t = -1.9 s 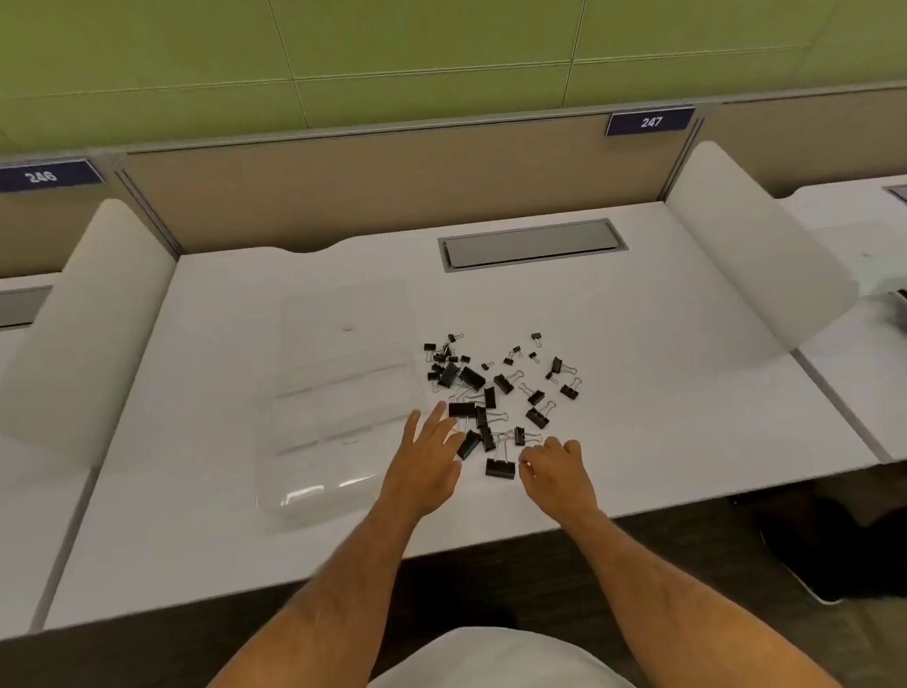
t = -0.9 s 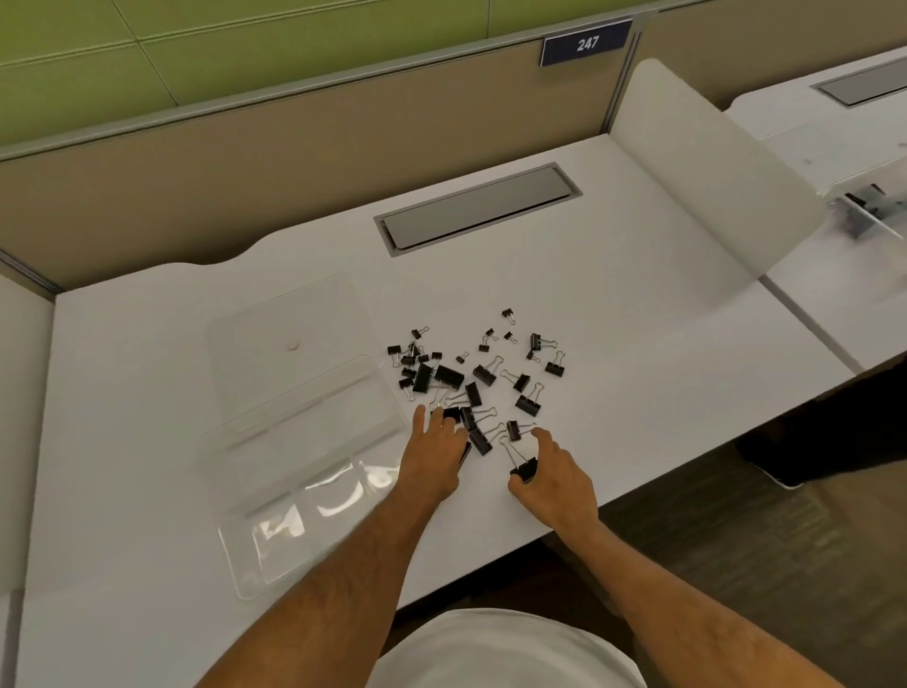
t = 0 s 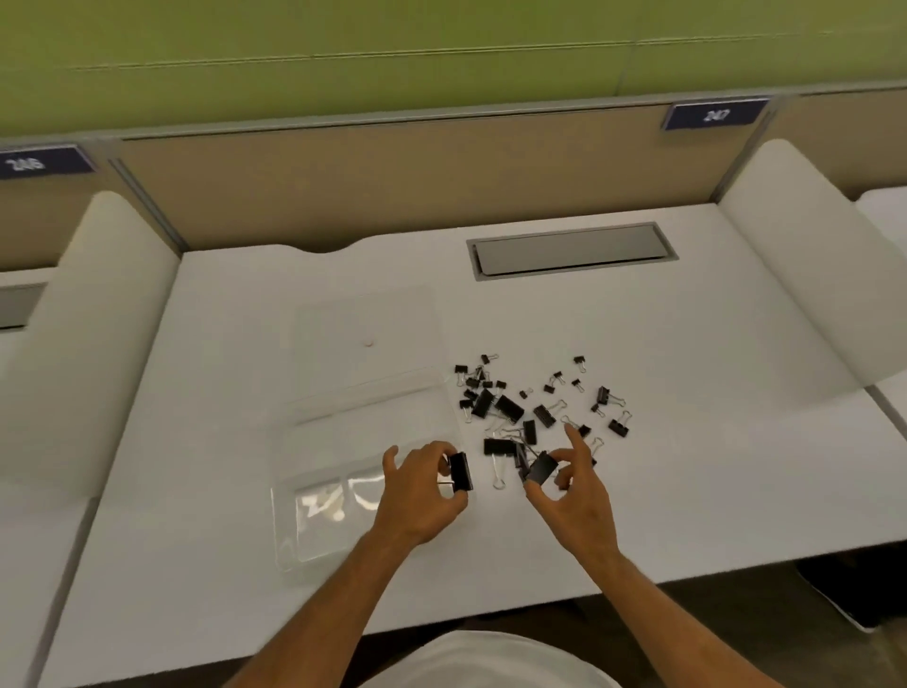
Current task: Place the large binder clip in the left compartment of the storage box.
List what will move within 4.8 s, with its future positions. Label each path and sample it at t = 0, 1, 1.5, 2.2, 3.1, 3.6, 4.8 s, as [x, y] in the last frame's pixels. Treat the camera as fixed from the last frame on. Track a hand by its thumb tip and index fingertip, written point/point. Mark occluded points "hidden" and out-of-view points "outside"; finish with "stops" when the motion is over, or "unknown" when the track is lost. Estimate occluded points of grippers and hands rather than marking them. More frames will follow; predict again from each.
large black binder clip: [541, 468] [481, 461] [445, 476] stops
large black binder clip: [459, 471] [448, 476] [444, 480] [437, 485] stops
large black binder clip: [509, 409] [509, 409] [509, 409] [509, 409] [543, 403] [563, 401] [538, 432]
large black binder clip: [483, 403] [483, 403] [483, 403] [483, 403] [483, 403] [493, 396] [425, 450]
left hand: [464, 487]/[458, 456] [442, 487]/[414, 439] [426, 494]/[387, 446] [465, 484]/[431, 432] [491, 441]/[457, 401] [482, 411]/[495, 377] [438, 470]/[408, 411]
right hand: [522, 483]/[563, 422] [470, 483]/[491, 411] [437, 493]/[444, 414] [537, 461]/[549, 401] [538, 409]/[490, 376] [566, 414]/[561, 359] [536, 452]/[547, 384]

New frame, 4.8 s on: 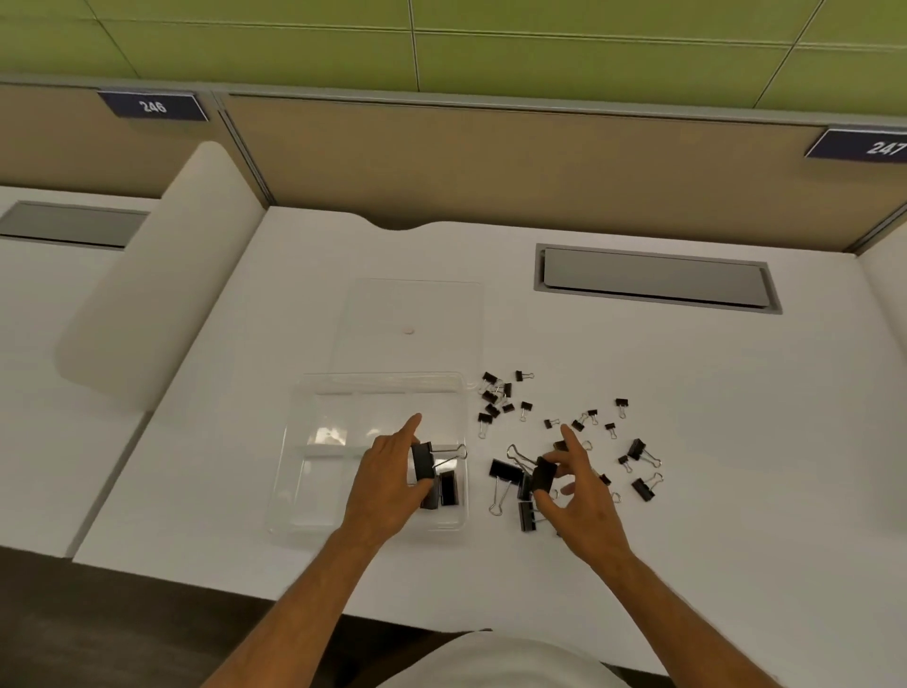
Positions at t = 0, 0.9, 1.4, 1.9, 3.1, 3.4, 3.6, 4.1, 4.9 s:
large black binder clip: [429, 494] [429, 494] [429, 494] [427, 505] [422, 519] stops
large black binder clip: [543, 475] [498, 502] [498, 499] [485, 495] [454, 492] [446, 496] stops
left hand: [431, 482]/[415, 417] [418, 498]/[417, 432] [407, 501]/[403, 458] [406, 509]/[408, 503] [391, 492]/[388, 450] [399, 491]/[397, 454] [424, 491]/[424, 454] [516, 489]/[518, 458] [518, 492]/[517, 476]
right hand: [535, 495]/[564, 429] [483, 517]/[525, 460] [481, 515]/[522, 458] [469, 510]/[504, 455] [439, 511]/[461, 447] [448, 513]/[466, 456] [488, 521]/[507, 467] [569, 549]/[592, 491] [636, 534]/[654, 477]

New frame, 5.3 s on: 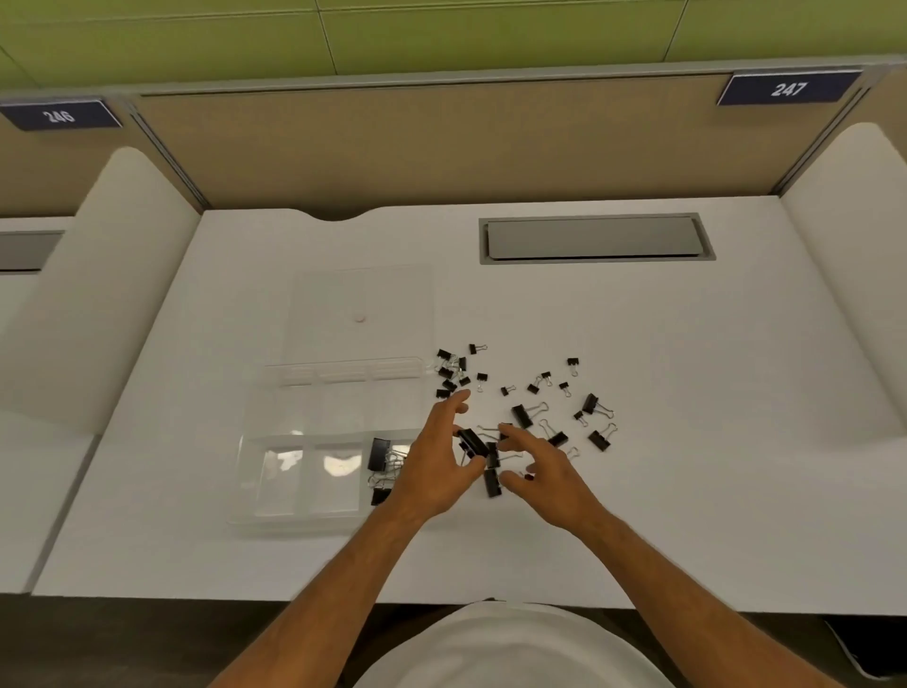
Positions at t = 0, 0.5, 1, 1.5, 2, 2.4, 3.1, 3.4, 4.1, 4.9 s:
large black binder clip: [473, 443] [417, 451] [398, 467] [389, 469] stops
medium black binder clip: [492, 454] [492, 454] [492, 454] [492, 454] [492, 454] [492, 454] [490, 459] [483, 481] [472, 475] [374, 460]
medium black binder clip: [505, 435] [505, 435] [505, 435] [505, 435] [505, 435] [505, 435] [505, 435] [505, 435] [506, 435] [475, 428]
left hand: [486, 459]/[467, 393] [409, 472]/[402, 410] [375, 486]/[369, 433] [394, 485]/[390, 431] [411, 487]/[413, 448] [490, 488]/[486, 446] [494, 467]/[492, 444] [490, 486]/[487, 467] [471, 488]/[473, 447] [372, 481]/[366, 444]
right hand: [502, 474]/[501, 426] [402, 481]/[414, 439] [394, 487]/[398, 449] [453, 486]/[460, 446] [531, 496]/[533, 460] [566, 504]/[563, 472] [607, 511]/[601, 480] [568, 475]/[560, 449] [521, 450]/[513, 420] [464, 442]/[479, 385]

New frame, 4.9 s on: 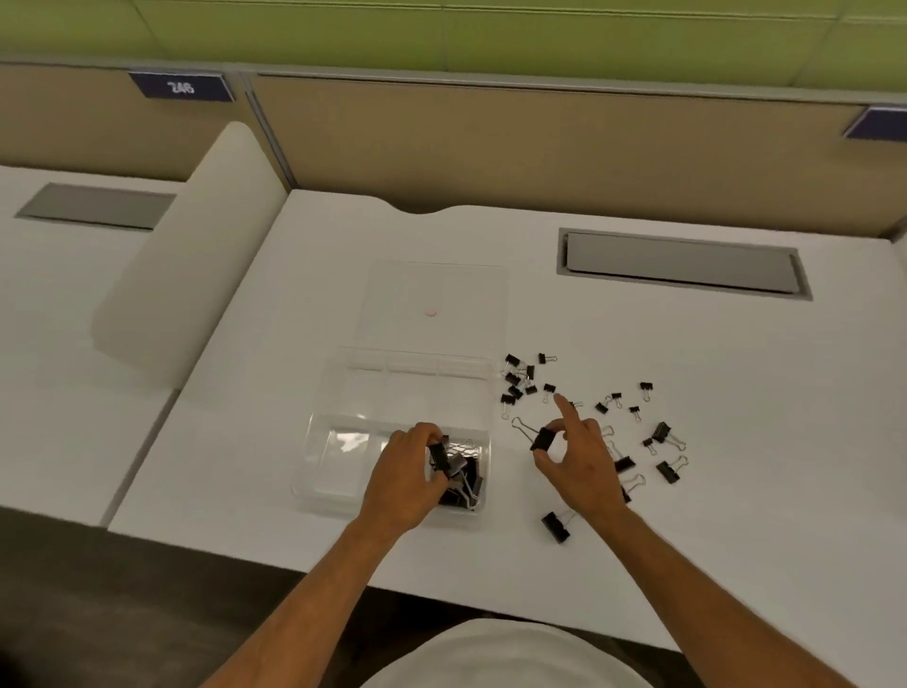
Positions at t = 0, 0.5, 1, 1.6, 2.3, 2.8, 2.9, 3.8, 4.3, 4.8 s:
medium black binder clip: [439, 455] [398, 456] stops
medium black binder clip: [543, 440] [498, 469] [449, 463] [412, 474] stops
medium black binder clip: [616, 491] [616, 491] [616, 491] [616, 491] [616, 491] [616, 491] [616, 491] [636, 481] [638, 482] [587, 467]
medium black binder clip: [586, 436] [586, 436] [586, 436] [586, 436] [586, 436] [586, 436] [586, 436] [586, 436] [578, 438] [521, 451]
left hand: [440, 476]/[438, 438] [387, 467]/[392, 424] [381, 467]/[377, 420] [350, 477]/[340, 429] [487, 490]/[481, 438] [557, 510]/[545, 460] [557, 509]/[545, 460] [591, 448]/[588, 412] [576, 448]/[584, 425] [522, 473]/[526, 450]
right hand: [534, 452]/[557, 397] [483, 482]/[518, 431] [431, 479]/[458, 422] [402, 482]/[413, 421] [553, 511]/[571, 455] [633, 515]/[643, 465] [638, 510]/[640, 465] [636, 498]/[641, 470] [637, 500]/[643, 471] [583, 490]/[587, 459]

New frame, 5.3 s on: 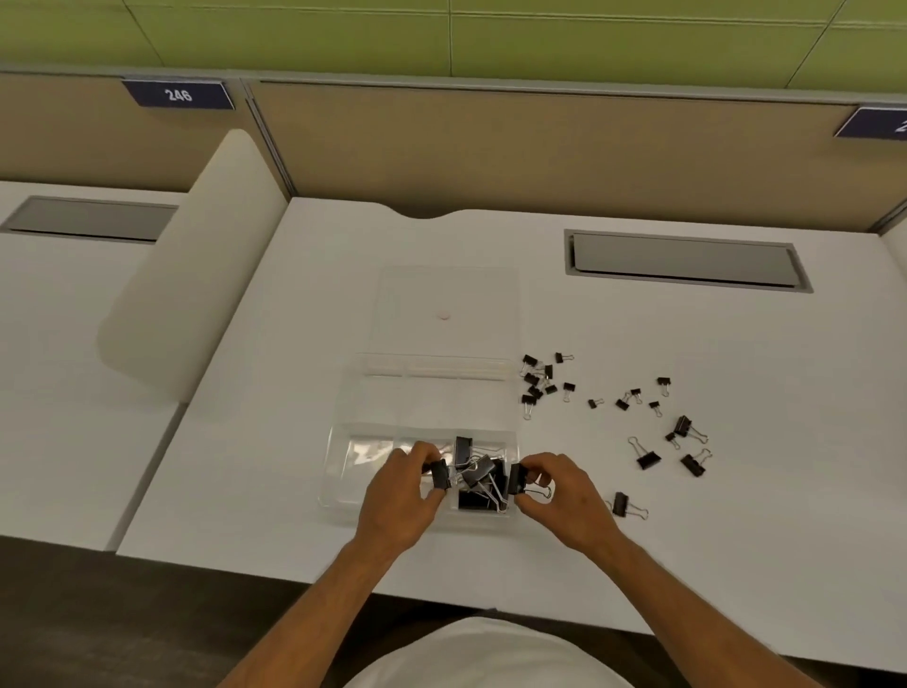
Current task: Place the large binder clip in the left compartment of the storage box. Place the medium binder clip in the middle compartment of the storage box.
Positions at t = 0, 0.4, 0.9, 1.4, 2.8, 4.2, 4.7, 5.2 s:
medium black binder clip: [517, 478] [513, 492] [505, 478] [438, 480] hidden [409, 497] stops
medium black binder clip: [441, 474] [418, 461] [425, 460] stops
smaller black binder clip: [683, 426] [683, 426] [683, 426] [683, 426] [683, 426] [683, 426] [682, 428] [722, 428]
left hand: [445, 490]/[441, 461] [421, 482]/[414, 444] [429, 473]/[413, 418] [397, 485]/[378, 434] [436, 473]/[428, 421] [609, 494]/[602, 449] [594, 470]/[590, 429] [617, 474]/[618, 435]
right hand: [518, 500]/[517, 471] [511, 513]/[515, 485] [498, 499]/[504, 468] [433, 473]/[416, 443] [531, 492]/[536, 432] [721, 476]/[724, 446] [693, 441]/[681, 423] [724, 442]/[726, 406]

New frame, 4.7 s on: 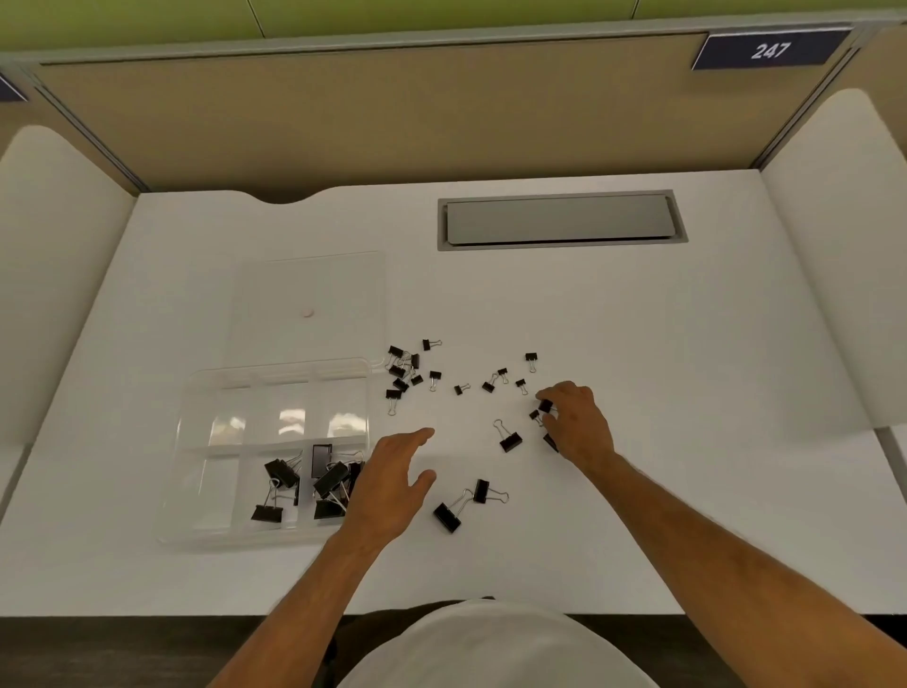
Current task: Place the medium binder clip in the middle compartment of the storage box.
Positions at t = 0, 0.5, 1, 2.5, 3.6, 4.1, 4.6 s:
smaller black binder clip: [546, 404] [573, 404] [491, 494] [381, 531] [189, 492] [223, 490] [203, 496]
medium black binder clip: [446, 518] [446, 518] hidden [449, 520] [261, 492] [255, 489] [244, 502]
left hand: [431, 470]/[428, 428] [460, 468]/[462, 428] [512, 507]/[509, 473] [380, 535]/[380, 527] [189, 502]/[194, 475] [207, 489]/[222, 443] [195, 498]/[196, 456]
right hand: [553, 418]/[543, 400] [573, 419]/[574, 383] [503, 506]/[514, 440] [460, 523]/[442, 499] [265, 500]/[264, 467] [261, 506]/[264, 477] [314, 496]/[316, 445]

